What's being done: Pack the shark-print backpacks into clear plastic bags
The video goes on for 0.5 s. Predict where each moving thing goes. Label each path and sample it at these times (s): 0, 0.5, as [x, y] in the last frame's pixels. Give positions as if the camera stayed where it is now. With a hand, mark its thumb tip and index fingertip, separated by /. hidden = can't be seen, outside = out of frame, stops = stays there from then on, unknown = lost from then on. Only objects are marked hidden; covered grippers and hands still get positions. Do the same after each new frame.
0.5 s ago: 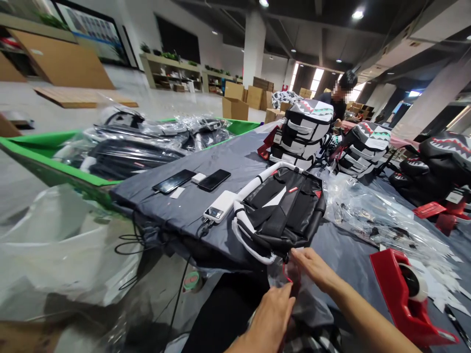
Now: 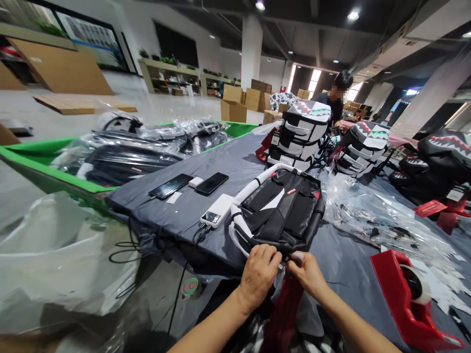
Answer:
left hand: [272, 255]/[278, 255] [280, 267]/[276, 262]

